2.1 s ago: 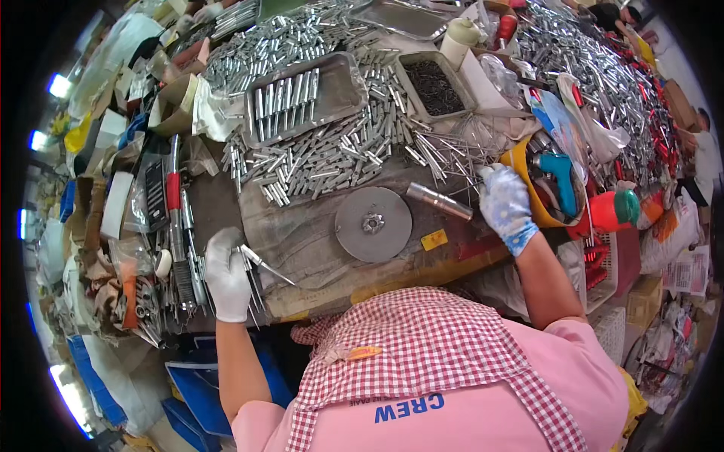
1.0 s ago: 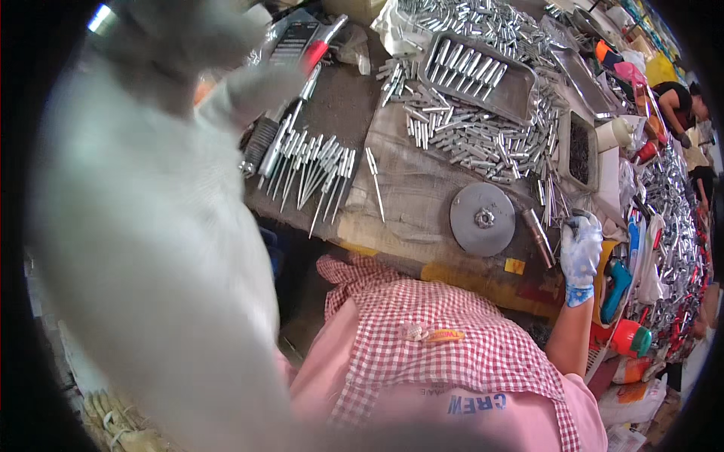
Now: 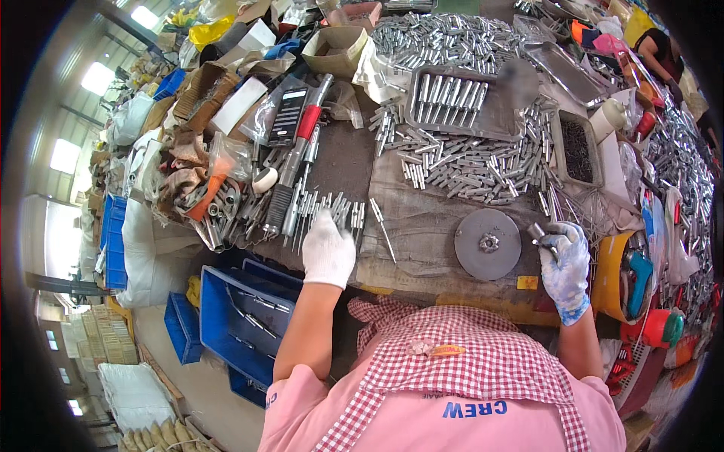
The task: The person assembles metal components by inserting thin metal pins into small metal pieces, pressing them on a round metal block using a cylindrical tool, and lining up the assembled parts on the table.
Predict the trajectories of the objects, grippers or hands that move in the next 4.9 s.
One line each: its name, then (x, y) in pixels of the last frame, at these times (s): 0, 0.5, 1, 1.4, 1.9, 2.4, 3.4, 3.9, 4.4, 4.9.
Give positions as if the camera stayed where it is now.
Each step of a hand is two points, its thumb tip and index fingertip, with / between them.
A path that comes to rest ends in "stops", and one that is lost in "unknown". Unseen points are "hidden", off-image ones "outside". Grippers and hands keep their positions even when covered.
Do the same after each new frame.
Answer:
assembled metal piece with pin: (382, 229) (384, 235) (378, 248) (360, 261) (357, 257) (364, 231) stops
thin metal pin: hidden hidden (527, 245) (514, 251) (506, 248) (507, 250) (501, 252) (490, 264) (488, 274) (494, 276)
small metal sleeve piece: hidden hidden hidden hidden hidden hidden (410, 181) (448, 249) (463, 270) (474, 273)
left hand: (339, 231)/(328, 220) (379, 211)/(367, 197) (374, 228)/(370, 202) (365, 215)/(364, 192) (369, 225)/(372, 200) (386, 121)/(370, 108) (412, 199)/(421, 176) (456, 254)/(455, 239) (454, 276)/(457, 273) (462, 279)/(472, 266)
right hand: (545, 247)/(544, 237) (545, 251)/(547, 245) (534, 255)/(534, 240) (524, 258)/(521, 246) (519, 258)/(517, 246) (517, 258)/(515, 247) (507, 259)/(506, 251) (498, 270)/(497, 261) (497, 279)/(496, 269) (501, 283)/(499, 276)

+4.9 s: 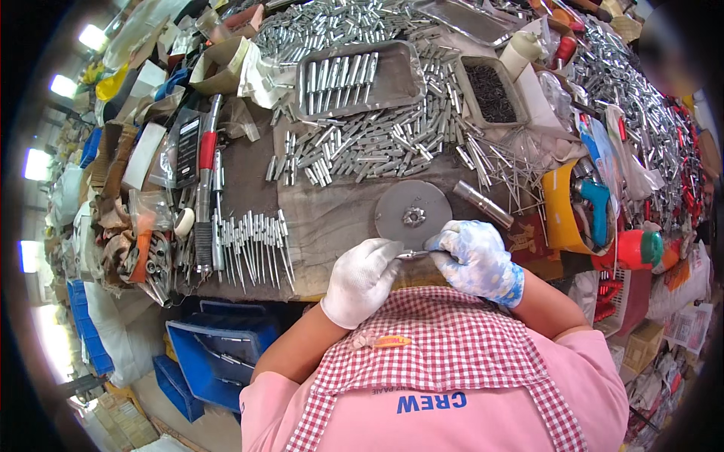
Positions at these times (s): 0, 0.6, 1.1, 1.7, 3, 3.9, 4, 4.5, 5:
cylindrical metal tool: (483, 203) (483, 203) (483, 203) (483, 203) (434, 248) (456, 248) (456, 248) (456, 248) (453, 224)
thin metal pin: (427, 252) (429, 234) (426, 231) hidden hidden (284, 274) (287, 271) (292, 256) (292, 256)
small metal sleeve piece: (404, 254) (396, 243) (403, 239) (402, 239) (402, 239) (332, 229) (325, 228) (289, 222) (289, 222)
thin metal pin: hidden hidden hidden hidden hidden (503, 217) (507, 215) (477, 215) (443, 228)
small metal sleeve piece: hidden hidden hidden hidden (269, 169) (269, 169) (269, 169) (271, 165) (383, 231)
left hand: (394, 265)/(398, 249) (394, 251)/(393, 242) (401, 246)/(400, 239) (400, 247)/(403, 237) (399, 245)/(399, 236) (285, 226)/(291, 219) (286, 202)/(287, 192) (276, 168)/(266, 165) (382, 231)/(375, 228)
right hand: (438, 255)/(432, 250) (454, 166)/(454, 161) (444, 214)/(433, 201) (416, 249)/(418, 241) (442, 267)/(436, 223) (515, 212)/(511, 210) (520, 208)/(515, 205) (482, 216)/(475, 204) (462, 236)/(441, 214)

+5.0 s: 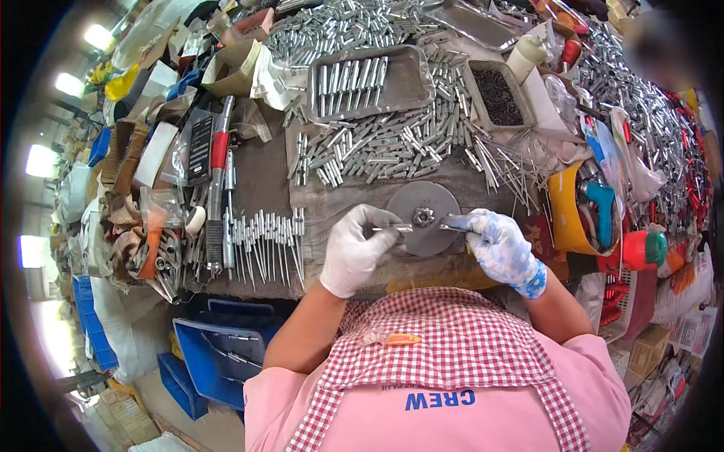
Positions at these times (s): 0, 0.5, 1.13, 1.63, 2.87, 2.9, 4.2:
cylindrical metal tool: (462, 224) (491, 187) stops
thin metal pin: (451, 228) (433, 249) (439, 228) (432, 234) (398, 252) (384, 260) (307, 260)
small metal sleeve piece: (394, 229) (413, 249) (409, 236) (414, 237) (374, 240) (364, 243) (307, 230)
left hand: (392, 231)/(386, 227) (405, 255)/(408, 245) (408, 244)/(407, 237) (411, 243)/(412, 237) (366, 239)/(370, 233) (350, 238)/(356, 232) (404, 242)/(402, 233)
right hand: (470, 236)/(450, 214) (443, 254)/(436, 243) (459, 163)/(461, 157) (444, 234)/(428, 225) (453, 218)/(455, 207) (463, 201)/(467, 190) (446, 239)/(441, 230)

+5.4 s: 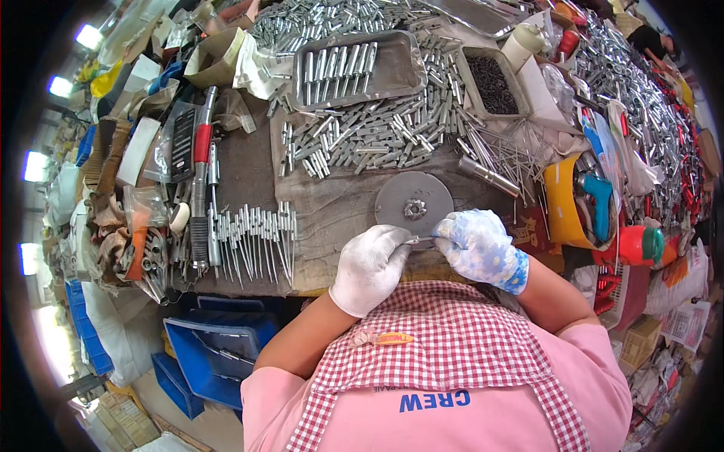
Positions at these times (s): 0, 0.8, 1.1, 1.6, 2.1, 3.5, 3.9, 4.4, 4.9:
cylindrical metal tool: (489, 177) (489, 177) (489, 177) (489, 177) (489, 177) (435, 248) (488, 176) stops
thin metal pin: (430, 238) (426, 220) (423, 227) hidden hidden (435, 223) (375, 242) (300, 264) (300, 264)
small metal sleeve piece: (408, 241) (397, 232) (405, 231) (402, 234) (404, 232) (401, 235) (356, 233) (299, 230) (299, 230)
left hand: (401, 246)/(408, 237) (396, 239)/(396, 233) (400, 237)/(400, 230) (401, 239)/(400, 231) (402, 238)/(403, 228) (404, 235)/(401, 230) (306, 235)/(313, 234) (272, 174)/(254, 166) (284, 175)/(273, 166)
right hand: (437, 241)/(434, 235) (446, 156)/(448, 151) (430, 231)/(414, 224) (419, 240)/(420, 234) (419, 247)/(418, 235) (450, 261)/(445, 225) (500, 194)/(509, 174) (515, 145)/(521, 145) (473, 199)/(469, 190)

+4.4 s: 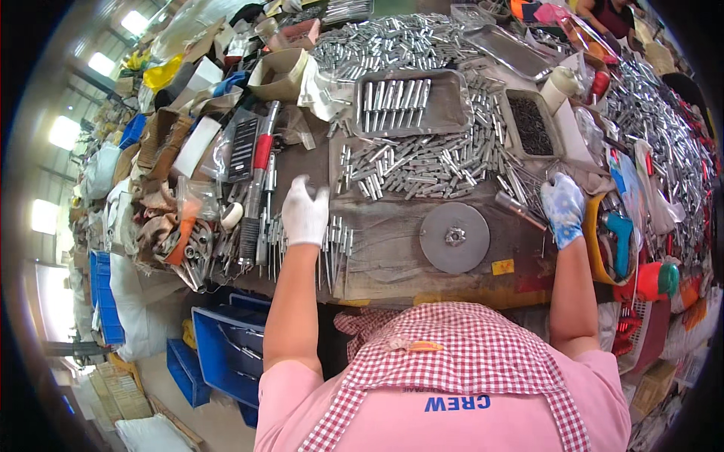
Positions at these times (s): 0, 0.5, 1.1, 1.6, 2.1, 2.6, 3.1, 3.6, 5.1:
thin metal pin: hidden (498, 223) (463, 259) (468, 262) (463, 243) (462, 242) (467, 249) (467, 249) hidden
small metal sleeve piece: hidden (331, 181) (435, 257) (448, 264) (443, 249) (433, 252) (440, 255) stops
left hand: (325, 190)/(308, 179) (336, 192)/(326, 182) (433, 261)/(431, 257) (440, 272)/(446, 259) (440, 257)/(441, 248) (432, 256)/(431, 250) (437, 260)/(435, 255) stops
right hand: (547, 183)/(553, 183) (506, 230)/(503, 221) (468, 265)/(468, 255) (477, 268)/(475, 257) (473, 241)/(472, 223) (492, 184)/(494, 182) (491, 201)/(493, 192) (492, 214)/(491, 205) (450, 262)/(447, 255)

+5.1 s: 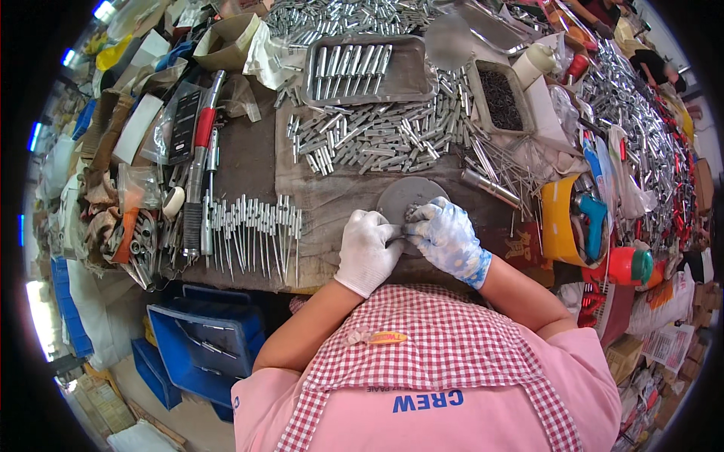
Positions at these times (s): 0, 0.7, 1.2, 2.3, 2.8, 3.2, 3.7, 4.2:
cylindrical metal tool: (491, 189) (491, 189) (491, 189) (481, 225) (446, 242) (430, 252) (469, 252) (465, 209)
thin metal pin: hidden hidden hidden (435, 227) (417, 227) (422, 225) (429, 222) (392, 242)
small metal sleeve piece: (402, 235) (402, 235) (401, 235) (405, 232) (403, 230) (405, 230) (407, 229) (368, 227)
left hand: (402, 243)/(401, 233) (401, 243)/(400, 233) (401, 242)/(397, 233) (404, 241)/(400, 232) (403, 238)/(400, 230) (401, 239)/(398, 231) (403, 239)/(403, 228) (355, 224)/(362, 221)
right hand: (413, 242)/(410, 234) (416, 244)/(417, 237) (415, 235)/(414, 221) (467, 248)/(486, 201) (447, 263)/(454, 218) (442, 273)/(441, 236) (456, 273)/(471, 226) (467, 238)/(477, 198)

